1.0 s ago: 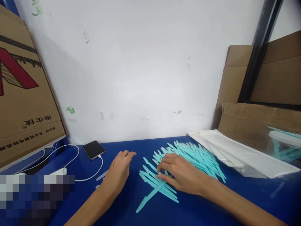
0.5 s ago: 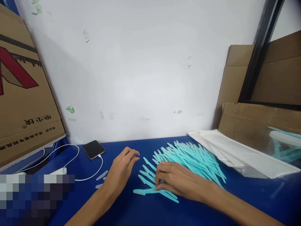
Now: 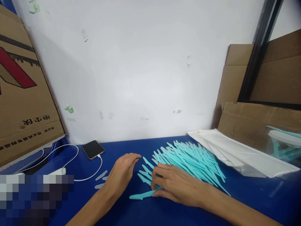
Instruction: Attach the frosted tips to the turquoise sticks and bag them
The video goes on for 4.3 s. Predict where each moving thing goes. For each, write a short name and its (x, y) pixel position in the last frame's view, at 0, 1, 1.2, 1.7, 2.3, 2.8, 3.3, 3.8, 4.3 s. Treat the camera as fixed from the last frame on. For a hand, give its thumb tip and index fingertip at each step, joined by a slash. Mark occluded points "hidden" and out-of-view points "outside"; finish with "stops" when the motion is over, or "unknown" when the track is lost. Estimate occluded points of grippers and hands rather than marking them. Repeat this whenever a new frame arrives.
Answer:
turquoise plastic stick: (150, 194) (159, 158) (160, 156) (158, 162) hidden hidden hidden hidden hidden
turquoise plastic stick: hidden (157, 171) (157, 171) (157, 171) (157, 171) (157, 166) (157, 157) (157, 159) (158, 160)
frosted plastic tip: (141, 157) (143, 159) (143, 158) (148, 162) hidden hidden hidden hidden hidden
frosted plastic tip: hidden hidden hidden (121, 164) (129, 164) (136, 161) (134, 159) (139, 163) (143, 159)
left hand: (137, 158)/(142, 158) (138, 161)/(147, 159) (139, 161)/(147, 157) (145, 166)/(154, 158) (122, 165)/(126, 168) (132, 163)/(135, 164) (130, 160)/(133, 162) (136, 162)/(139, 166) (140, 160)/(146, 154)
right hand: (154, 199)/(155, 193) (164, 158)/(161, 157) (165, 156)/(162, 156) (160, 164)/(159, 164) (163, 162)/(163, 161) (166, 168)/(165, 172) (165, 158)/(163, 160) (163, 160)/(158, 159) (162, 161)/(158, 160)

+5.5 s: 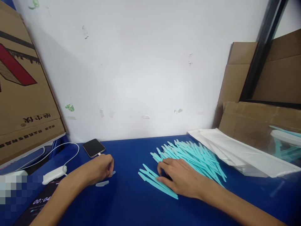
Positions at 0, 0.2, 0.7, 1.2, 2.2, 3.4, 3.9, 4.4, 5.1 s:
turquoise plastic stick: (157, 176) (159, 175) (163, 173) (161, 164) (158, 162) (158, 166) (159, 165) hidden hidden
turquoise plastic stick: (158, 182) (158, 182) (158, 182) (158, 182) (158, 182) (158, 182) (158, 182) (158, 182) (160, 165)
frosted plastic tip: (112, 173) (123, 168) (141, 161) (141, 158) (140, 159) (146, 161) (148, 158) hidden hidden
frosted plastic tip: (102, 174) (102, 174) (102, 174) (102, 174) (102, 174) (102, 174) (112, 168) (121, 164) (139, 160)
left hand: (107, 172)/(109, 174) (120, 168)/(120, 171) (137, 161)/(143, 160) (137, 157)/(142, 158) (137, 159)/(141, 162) (142, 162)/(150, 157) (110, 162)/(112, 163) (113, 165)/(120, 166) (134, 160)/(143, 157)
right hand: (159, 178)/(162, 176) (162, 175)/(164, 175) (168, 176)/(169, 177) (165, 164)/(166, 167) (165, 164)/(165, 165) (161, 168)/(162, 169) (163, 166)/(165, 172) (157, 181)/(158, 178) (165, 164)/(165, 167)

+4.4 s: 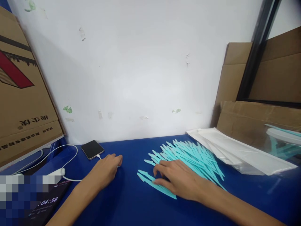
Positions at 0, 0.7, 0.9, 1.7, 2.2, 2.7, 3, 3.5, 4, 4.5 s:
turquoise plastic stick: (155, 181) (158, 166) (159, 164) (157, 167) (157, 172) stops
turquoise plastic stick: (156, 186) (156, 186) (156, 186) (156, 186) (156, 186) (155, 184) (157, 185) (156, 181) (157, 165) (157, 164)
frosted plastic tip: (119, 165) (137, 161) (140, 161) (146, 166) stops
frosted plastic tip: (100, 186) (100, 186) (100, 186) (100, 186) (100, 186) (119, 177) (137, 167) (140, 163) stops
left hand: (112, 166)/(119, 167) (132, 161)/(142, 157) (135, 161)/(144, 160) (143, 166)/(152, 164) (115, 166)/(116, 167) (114, 177)/(117, 179) (135, 168)/(136, 171) (140, 161)/(142, 165) (137, 157)/(136, 167) (138, 155)/(133, 168)
right hand: (155, 181)/(157, 178) (164, 164)/(163, 168) (172, 163)/(165, 167) (161, 168)/(157, 169) (159, 172)/(157, 170) (157, 185)/(157, 183) (159, 183)/(162, 183) (160, 181)/(162, 183) (164, 168)/(164, 168) (164, 166)/(164, 167)

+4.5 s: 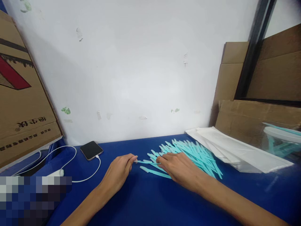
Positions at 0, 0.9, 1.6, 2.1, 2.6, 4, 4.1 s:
turquoise plastic stick: (157, 173) (152, 182) (158, 185) (157, 184) (160, 188) (132, 144) (126, 145)
frosted plastic tip: (137, 161) (147, 162) (147, 162) (147, 162) hidden hidden hidden
long white packaging bag: (241, 149) (241, 149) (241, 149) (241, 149) (241, 149) (181, 136) (178, 139)
left hand: (137, 155)/(132, 168) (142, 161)/(142, 171) (143, 167)/(145, 165) (144, 176)/(145, 172) (148, 182)/(151, 184) (132, 157)/(135, 148) (131, 154)/(131, 148)
right hand: (162, 166)/(163, 167) (156, 186)/(160, 185) (156, 172)/(156, 174) (176, 134)/(175, 131) (204, 135)/(213, 130) (168, 143)/(163, 135) (166, 147)/(159, 138)

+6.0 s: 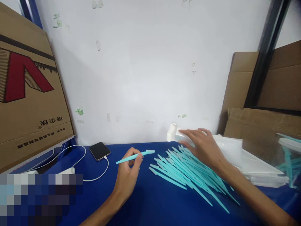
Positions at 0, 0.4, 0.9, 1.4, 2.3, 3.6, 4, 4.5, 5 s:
turquoise plastic stick: (135, 156) (146, 166) (157, 176) (161, 187) hidden hidden hidden hidden hidden
long white packaging bag: (205, 141) (235, 156) stops
bunch of turquoise sticks: hidden hidden hidden (168, 188) (170, 191) (169, 189) (169, 190) (166, 186) (162, 184)
left hand: (142, 153)/(142, 160) (148, 164)/(148, 169) (145, 173)/(153, 174) (151, 180)/(158, 178) (148, 180)/(157, 178) (150, 180)/(163, 178) (151, 180)/(160, 181) (147, 178)/(158, 178) (147, 182)/(156, 176)
right hand: (182, 141)/(180, 131) (202, 142)/(206, 138) (169, 170)/(168, 167) (165, 179)/(164, 178) (165, 182)/(165, 180) (173, 175)/(177, 176) (179, 176)/(181, 175) (170, 179)/(162, 177) (160, 195)/(157, 172)

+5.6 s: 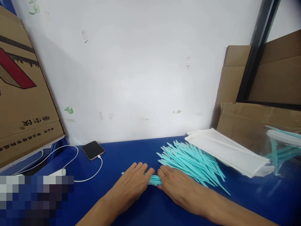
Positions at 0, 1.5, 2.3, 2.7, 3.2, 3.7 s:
bunch of turquoise sticks: (154, 180) hidden (161, 166) (163, 177) (161, 177) (157, 175)
left hand: (143, 179)/(150, 177) (143, 163)/(146, 145) (151, 178)/(144, 145) (156, 188)/(164, 164) (162, 191)/(159, 159) (169, 194)/(168, 169)

